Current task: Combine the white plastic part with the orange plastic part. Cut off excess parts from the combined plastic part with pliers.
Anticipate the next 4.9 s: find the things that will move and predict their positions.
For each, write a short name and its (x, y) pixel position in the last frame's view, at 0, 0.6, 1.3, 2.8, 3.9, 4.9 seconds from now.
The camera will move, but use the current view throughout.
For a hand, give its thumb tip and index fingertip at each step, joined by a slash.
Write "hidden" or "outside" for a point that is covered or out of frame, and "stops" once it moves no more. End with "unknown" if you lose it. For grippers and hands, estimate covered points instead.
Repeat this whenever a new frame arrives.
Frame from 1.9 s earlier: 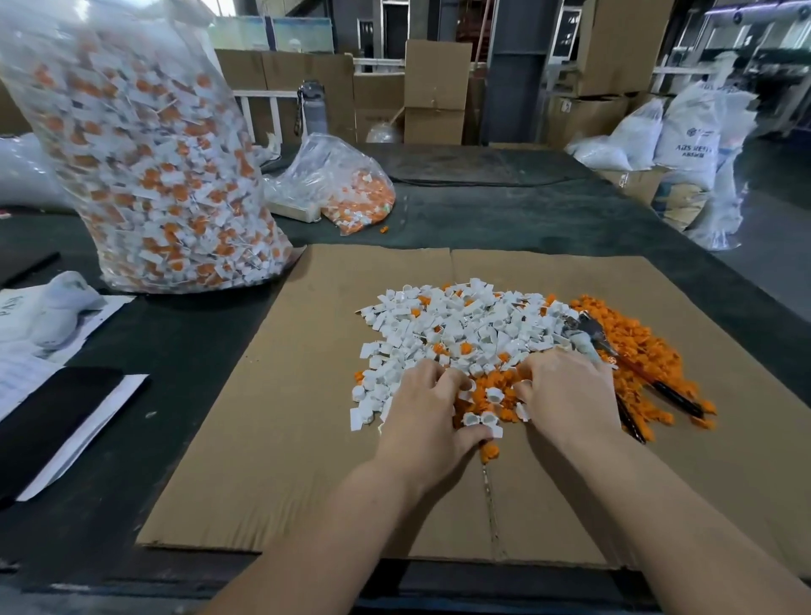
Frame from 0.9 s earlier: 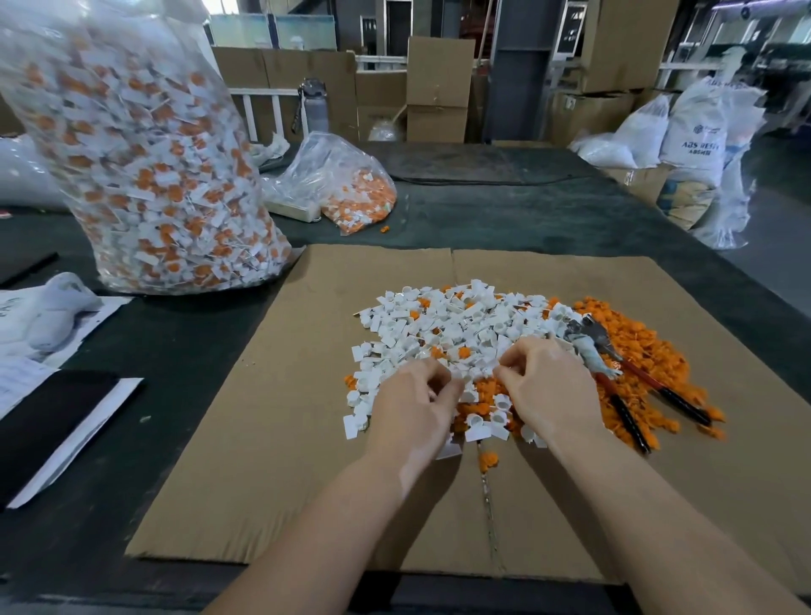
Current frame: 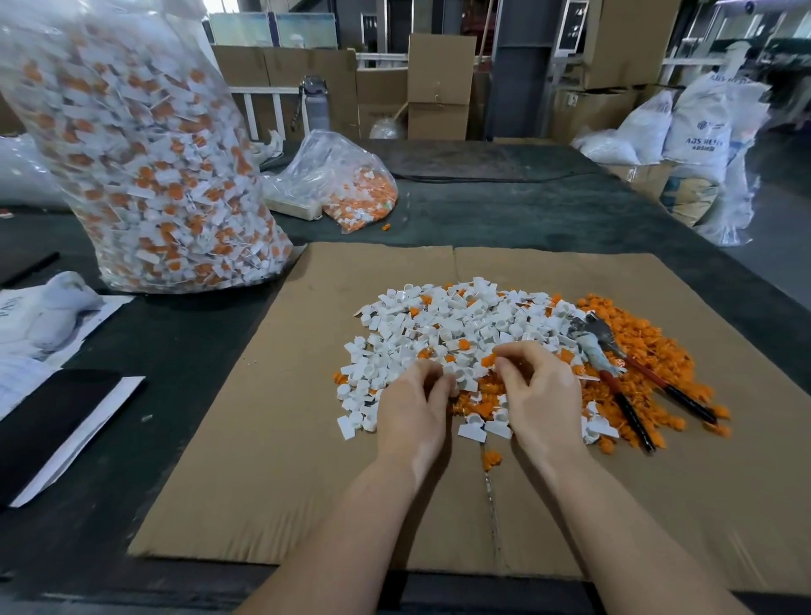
red and black handled pliers: (617, 365) (617, 365) (617, 365) (617, 365) (617, 362) (503, 391)
small white plastic part: (447, 370) (447, 371) (447, 376) (445, 368) (447, 365) (444, 352)
small orange plastic part: hidden (460, 379) (458, 384) hidden (458, 370) (450, 354)
left hand: (449, 370)/(453, 379) (449, 376)/(451, 383) (447, 378)/(452, 382) (451, 373)/(450, 371) (452, 368)/(449, 368) (441, 352)/(438, 356)
right hand: (500, 355)/(492, 347) (469, 381)/(468, 378) (465, 387)/(460, 376) (460, 383)/(451, 358) (596, 362)/(633, 363) (501, 412)/(504, 411)

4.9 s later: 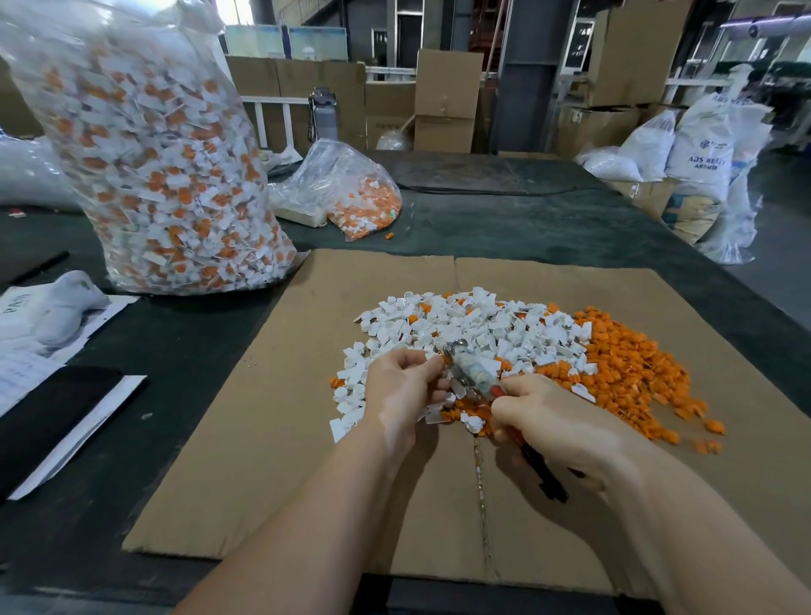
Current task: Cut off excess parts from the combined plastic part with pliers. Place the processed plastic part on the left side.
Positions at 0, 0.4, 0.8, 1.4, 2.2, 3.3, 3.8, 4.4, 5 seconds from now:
red and black handled pliers: (497, 398) (493, 403) (499, 403) (496, 403) (542, 376) (554, 373) stops
small white plastic part: (441, 359) (439, 357) (442, 356) (438, 349) (444, 367) (450, 396) (318, 366) (320, 373) (320, 373)
small orange plastic part: (447, 361) (444, 358) (445, 355) (443, 349) (449, 375) hidden hidden (310, 371) (310, 371)
left hand: (438, 359)/(436, 363) (436, 356)/(432, 361) (441, 358)/(437, 363) (438, 349)/(437, 355) (440, 361)/(446, 365) (459, 399)/(456, 375) (317, 365)/(312, 345) (440, 395)/(440, 380) (455, 384)/(463, 375)
right hand: (495, 419)/(499, 418) (492, 418)/(484, 425) (488, 406)/(498, 423) (463, 402)/(486, 425) (514, 372)/(551, 354) (459, 398)/(458, 398) (473, 393)/(470, 387) (454, 418)/(456, 417) (479, 393)/(476, 392)

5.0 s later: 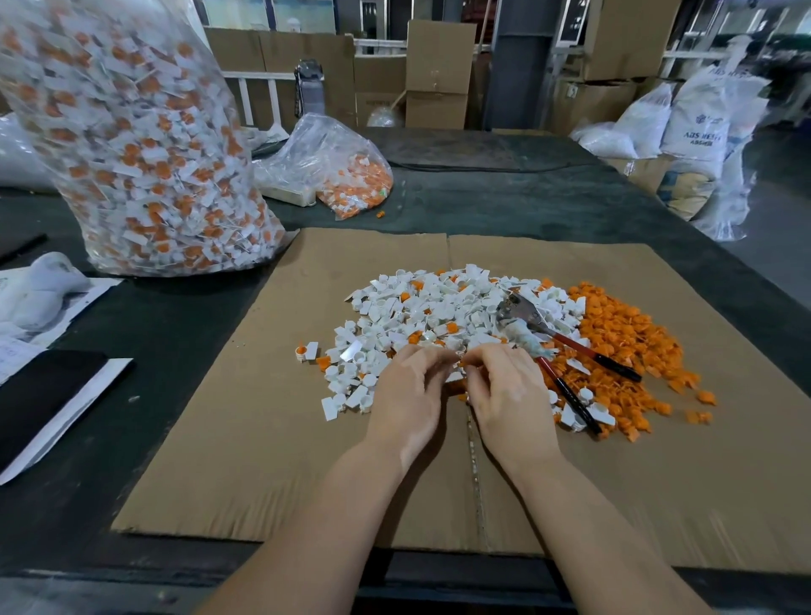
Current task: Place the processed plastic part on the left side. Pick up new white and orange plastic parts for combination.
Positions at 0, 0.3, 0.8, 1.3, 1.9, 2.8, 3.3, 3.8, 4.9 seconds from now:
small white plastic part: (455, 374) (445, 372) (446, 362) (447, 370) (449, 371) (443, 364) (444, 364) (447, 362) (442, 339)
small orange plastic part: hidden (462, 366) (456, 363) (458, 376) (461, 375) (453, 369) (453, 369) (457, 367) (452, 342)
left hand: (448, 361)/(456, 352) (455, 366)/(450, 359) (443, 362)/(447, 364) (445, 373)/(445, 375) (450, 371)/(452, 374) (442, 368)/(447, 367) (442, 364)/(447, 364) (450, 364)/(451, 365) (448, 340)/(448, 341)
right hand: (472, 369)/(469, 367) (472, 369)/(469, 366) (462, 369)/(461, 368) (468, 385)/(476, 396) (470, 383)/(478, 395) (457, 380)/(465, 391) (458, 377)/(449, 358) (460, 375)/(454, 358) (527, 334)/(552, 329)

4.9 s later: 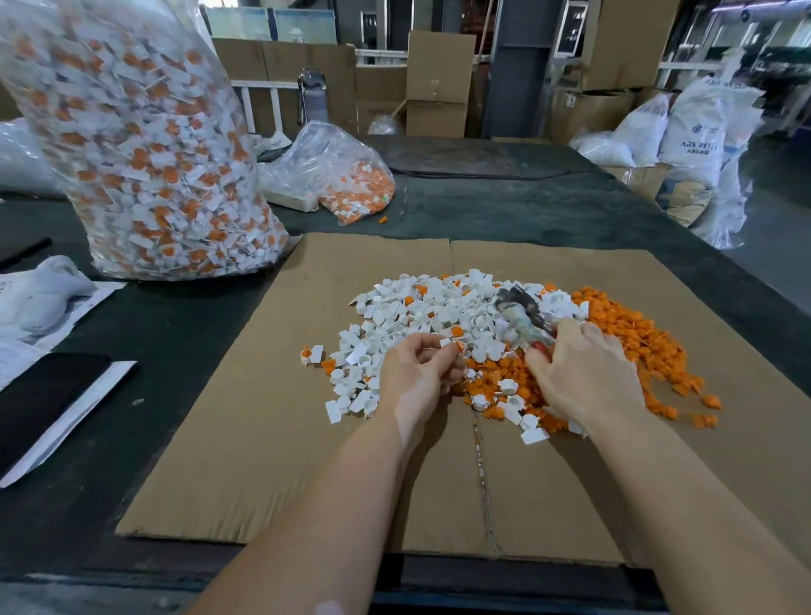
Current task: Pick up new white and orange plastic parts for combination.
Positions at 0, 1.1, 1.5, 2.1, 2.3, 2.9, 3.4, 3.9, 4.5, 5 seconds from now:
red and black handled pliers: (546, 342) (495, 367) (495, 369) (495, 370) (494, 371) (493, 374) (545, 360) (554, 364) stops
small white plastic part: (447, 342) (435, 336) (433, 335) (431, 335) (431, 335) (429, 337) (453, 353) (458, 363) (455, 370) hidden
small orange plastic part: (457, 345) hidden hidden (434, 332) hidden hidden hidden hidden hidden hidden
left hand: (453, 343)/(453, 344) (436, 335)/(434, 341) (434, 338)/(432, 340) (431, 336)/(432, 339) (434, 337)/(434, 341) (430, 339)/(431, 341) (446, 352)/(455, 340) (453, 359)/(462, 350) (466, 378)/(464, 352) (433, 350)/(433, 319)
right hand: (532, 337)/(557, 333) (499, 387)/(502, 388) (497, 394)/(503, 391) (497, 397)/(504, 388) (494, 394)/(504, 394) (460, 380)/(491, 397) (511, 356)/(550, 325) (468, 377)/(462, 368) (472, 378)/(469, 374) (470, 369)/(476, 359)

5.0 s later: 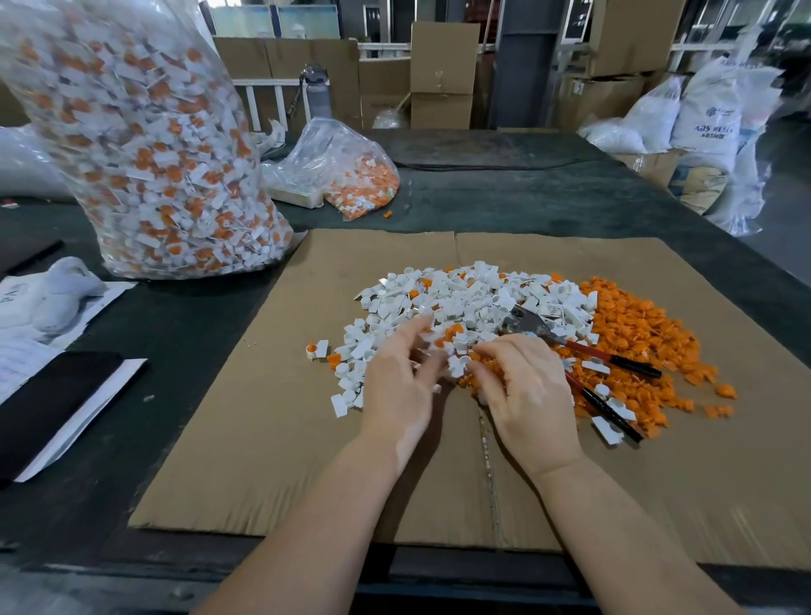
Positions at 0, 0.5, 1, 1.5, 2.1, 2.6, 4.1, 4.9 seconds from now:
left hand: (437, 343)/(437, 312) (309, 334)/(300, 319) (324, 347)/(328, 347) (447, 355)/(452, 343) (432, 365)/(437, 359) (482, 366)/(477, 354) (455, 356)/(462, 348) (451, 360)/(461, 347)
right hand: (475, 361)/(481, 351) (475, 365)/(477, 363) (477, 369)/(476, 368) (471, 371)/(464, 348) (479, 366)/(475, 354) (491, 362)/(479, 354) (477, 371)/(489, 382) (468, 373)/(466, 348)

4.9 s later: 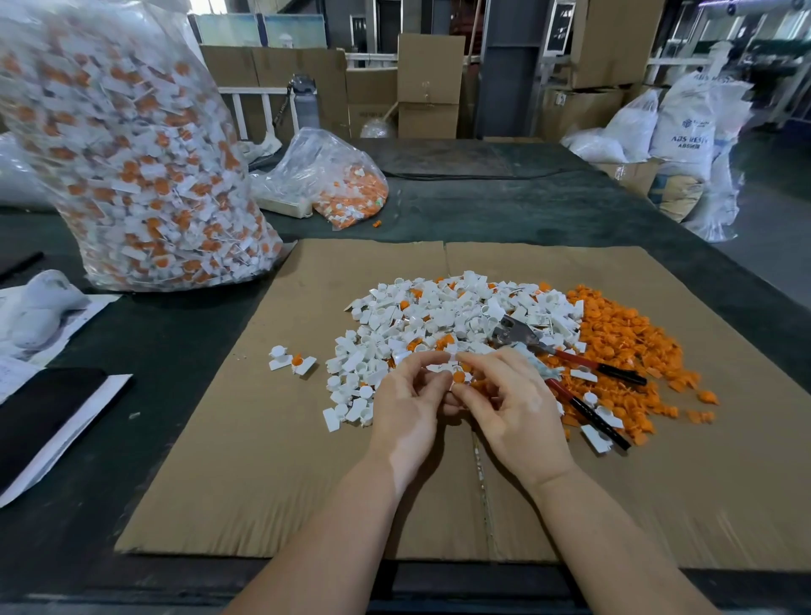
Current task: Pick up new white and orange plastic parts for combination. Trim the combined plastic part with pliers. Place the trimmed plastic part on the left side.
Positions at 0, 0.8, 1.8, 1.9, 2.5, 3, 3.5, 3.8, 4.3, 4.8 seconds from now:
red and black handled pliers: (547, 364) (547, 364) (499, 368) (498, 369) (499, 368) (538, 349) stops
small white plastic part: (445, 369) (445, 367) (438, 326) (436, 326) (433, 327) (441, 349) (447, 363) (452, 368) stops
small orange plastic part: (459, 377) (460, 372) (445, 327) (442, 328) (437, 325) (449, 340) (452, 355) (454, 365) (457, 381) (451, 376)
left hand: (443, 371)/(452, 358) (454, 368)/(457, 359) (442, 327)/(440, 324) (437, 327)/(435, 324) (433, 331)/(432, 328) (433, 351)/(441, 337) (438, 360)/(448, 351) (444, 369)/(456, 358) (458, 388)/(459, 359) (452, 375)/(452, 349)
right hand: (459, 384)/(457, 359) (483, 375)/(490, 346) (486, 366)/(512, 389) (484, 373)/(506, 394) (478, 373)/(497, 394) (503, 349)/(531, 356) (510, 354)/(541, 320) (459, 385)/(453, 379) (469, 381)/(463, 373) (465, 378)/(469, 370)

